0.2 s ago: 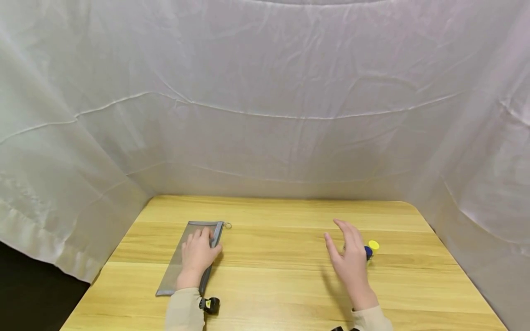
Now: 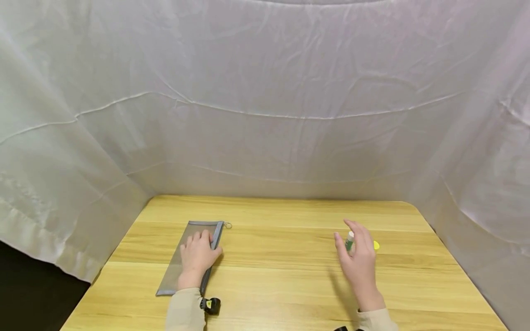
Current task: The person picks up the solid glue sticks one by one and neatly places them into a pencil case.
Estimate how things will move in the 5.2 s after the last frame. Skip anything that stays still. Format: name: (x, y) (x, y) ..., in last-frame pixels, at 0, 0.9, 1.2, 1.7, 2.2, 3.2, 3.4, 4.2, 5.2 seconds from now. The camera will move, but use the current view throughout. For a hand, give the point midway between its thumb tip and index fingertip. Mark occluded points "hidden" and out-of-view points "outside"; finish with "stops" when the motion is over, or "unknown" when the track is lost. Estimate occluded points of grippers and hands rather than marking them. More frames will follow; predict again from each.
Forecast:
gray mesh pencil case: (190, 258) (190, 258) (194, 256) (199, 254) (204, 253) (213, 252) stops
yellow glue stick: (376, 247) (376, 247) (376, 247) (376, 247) (376, 247) (373, 251) (373, 251) (378, 254) (387, 249)
left hand: (218, 246) (214, 245) (214, 241) (216, 237) (220, 236) (226, 236) stops
right hand: (341, 229) (381, 235) (384, 238) (382, 243) (377, 247) (375, 251) (375, 251) (382, 251) (391, 245)

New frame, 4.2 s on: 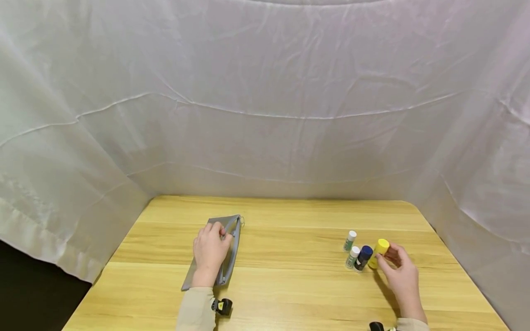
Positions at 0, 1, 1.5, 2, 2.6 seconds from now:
yellow glue stick: (378, 254) (387, 249) (390, 246) (383, 243) (367, 242)
right hand: (383, 250) (391, 244) (393, 242) (386, 238) (370, 237)

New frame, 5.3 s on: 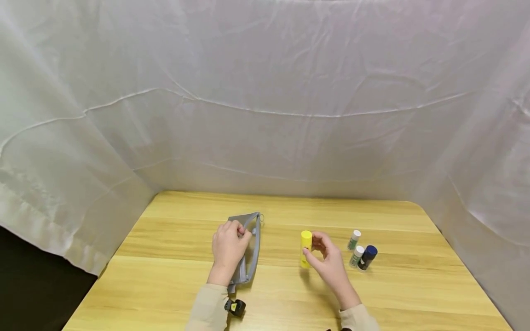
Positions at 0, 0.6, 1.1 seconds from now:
yellow glue stick: (306, 249) (294, 240) (287, 240)
right hand: (308, 243) (296, 234) (291, 233)

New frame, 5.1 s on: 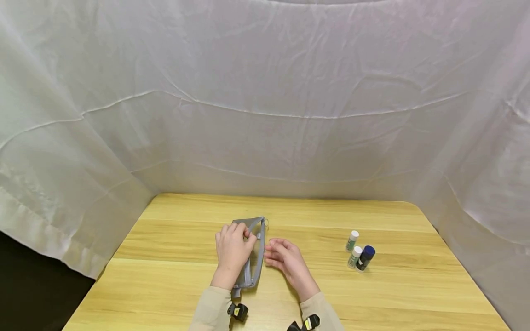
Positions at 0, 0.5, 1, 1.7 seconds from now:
right hand: (272, 241) (279, 238) (291, 232) (313, 224)

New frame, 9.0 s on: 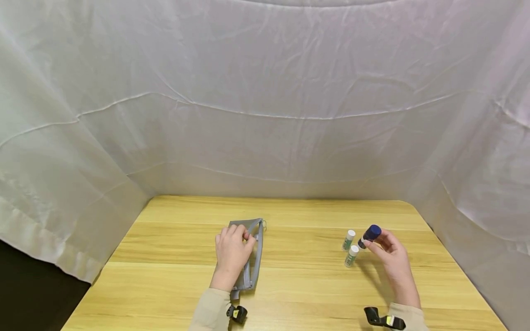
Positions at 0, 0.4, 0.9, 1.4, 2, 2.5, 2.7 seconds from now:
dark blue glue stick: (369, 236) (368, 233) (359, 232) (347, 231) (333, 233) (323, 235) (320, 236)
right hand: (369, 239) (367, 234) (359, 233) (347, 233) (333, 234) (324, 235) (320, 236)

